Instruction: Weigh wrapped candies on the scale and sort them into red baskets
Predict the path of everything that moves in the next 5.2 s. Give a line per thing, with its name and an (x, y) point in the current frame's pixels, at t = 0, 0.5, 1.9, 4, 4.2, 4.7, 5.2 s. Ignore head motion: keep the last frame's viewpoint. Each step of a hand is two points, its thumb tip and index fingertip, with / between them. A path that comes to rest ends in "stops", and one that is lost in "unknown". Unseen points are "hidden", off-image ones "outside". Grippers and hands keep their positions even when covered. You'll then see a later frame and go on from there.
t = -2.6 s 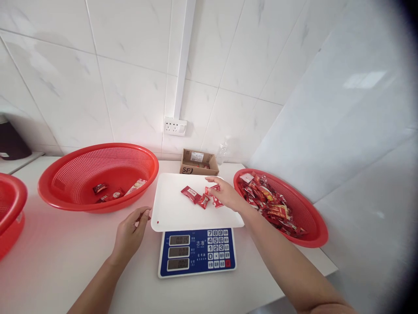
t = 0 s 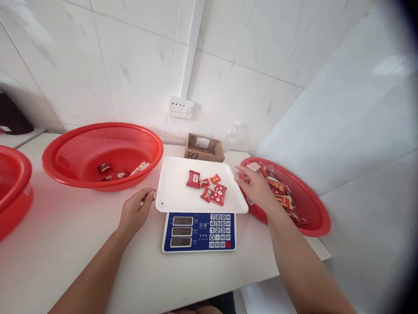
red perforated plastic basket: (103, 156) (103, 156) (103, 156) (100, 146) (110, 150) (113, 149) (113, 149)
red polka-dot candy packet: (219, 194) (219, 194) (219, 194) (219, 194) (219, 194) (219, 194) (215, 184)
left hand: (153, 194)/(156, 193) (153, 194)/(157, 194) (155, 191)/(154, 192) (109, 157)/(107, 162) (134, 169)/(135, 167) (214, 197)/(211, 173) (219, 193)/(214, 182)
right hand: (236, 178)/(235, 168) (256, 194)/(253, 193) stops

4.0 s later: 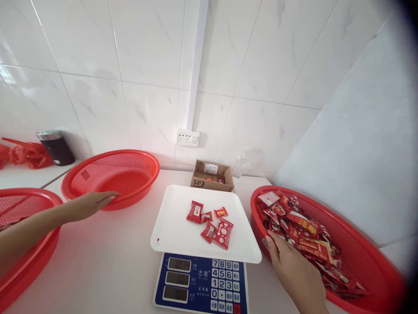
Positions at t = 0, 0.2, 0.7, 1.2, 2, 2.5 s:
red perforated plastic basket: (111, 179) (118, 182) (121, 183) stops
red polka-dot candy packet: (223, 233) (223, 233) (223, 233) (220, 219) (219, 214) (219, 214)
left hand: (116, 189)/(116, 192) (137, 200)/(140, 196) (213, 238)/(213, 207) (223, 232)/(218, 216) (169, 179)/(166, 172) (232, 218)/(229, 215)

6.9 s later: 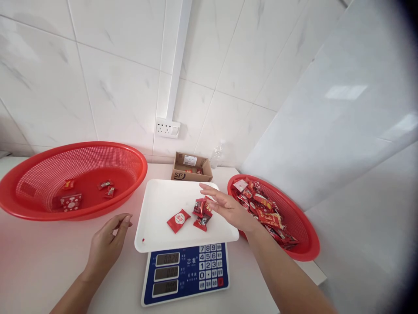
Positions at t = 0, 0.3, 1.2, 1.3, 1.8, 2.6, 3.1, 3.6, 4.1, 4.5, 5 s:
dark red candy packet with large characters: hidden hidden hidden hidden (256, 209) (208, 209) (194, 223) stops
left hand: (129, 220)/(130, 219) (129, 220)/(130, 219) (131, 219)/(132, 218) (132, 219)/(133, 218) (132, 219)/(132, 217) (132, 220)/(132, 219) (133, 221)/(133, 219) (133, 222)/(134, 221) (134, 226)/(137, 225) stops
right hand: (209, 204)/(199, 193) (207, 211)/(199, 203) (253, 226)/(253, 222) (254, 227)/(254, 222) (261, 210)/(257, 211) (215, 206)/(210, 203) (198, 214)/(194, 210) (204, 231)/(201, 215) (240, 272)/(240, 258) (235, 272)/(232, 258) (234, 268)/(228, 255)

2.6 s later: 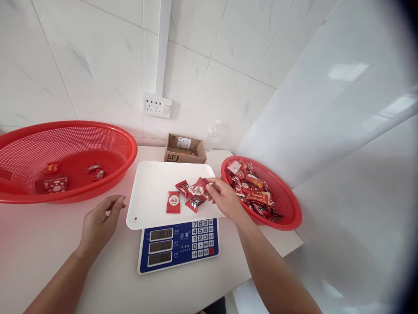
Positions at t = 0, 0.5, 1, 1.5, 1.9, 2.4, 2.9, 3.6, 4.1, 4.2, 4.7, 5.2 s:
dark red candy packet with large characters: (200, 188) (186, 202) stops
left hand: (121, 201)/(123, 200) (123, 202)/(124, 201) (122, 203)/(124, 202) (124, 206)/(128, 206) (123, 207)/(128, 206) (125, 209)/(130, 208) (126, 209)/(131, 208) (127, 210)/(131, 208) (127, 209)/(131, 207) (127, 209)/(131, 207) (127, 208)/(131, 206) (126, 206)/(131, 207)
right hand: (207, 185)/(203, 182) (190, 193)/(186, 190) (196, 208)/(193, 194) (229, 242)/(230, 230) (225, 242)/(223, 231) (223, 239)/(219, 229) (222, 240)/(219, 230) (223, 240)/(218, 230) (224, 241)/(220, 232) (233, 242)/(229, 233) (211, 189)/(208, 178) (188, 179)/(181, 174)

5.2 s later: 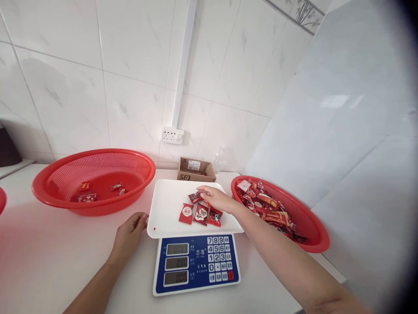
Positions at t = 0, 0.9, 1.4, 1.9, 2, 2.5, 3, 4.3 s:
red candy packet with gold print: (217, 203) (217, 203) (217, 203) (217, 203) (217, 203) (217, 203) (217, 203) (209, 194)
red and black candy packet: (215, 216) (215, 216) (215, 216) (215, 216) (215, 216) (217, 215) (218, 207) (219, 207)
right hand: (201, 194)/(195, 190) (194, 223)/(185, 203) (196, 219)/(189, 212) (241, 196)/(234, 182) (224, 200)/(213, 189) (214, 209)/(207, 209) (221, 210)/(210, 202) (214, 212)/(206, 197)

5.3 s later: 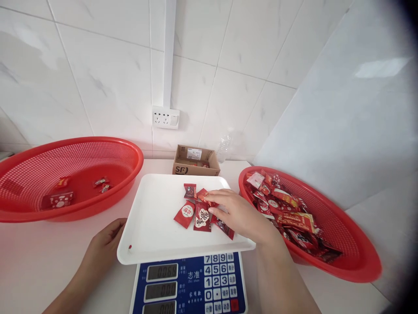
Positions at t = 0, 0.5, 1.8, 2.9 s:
red candy packet with gold print: (204, 197) (213, 196) stops
red and black candy packet: (224, 227) (221, 221) (215, 210) (220, 214)
right hand: (211, 207)/(201, 198) (225, 221)/(217, 212) (212, 203)/(205, 193) (221, 208)/(211, 197)

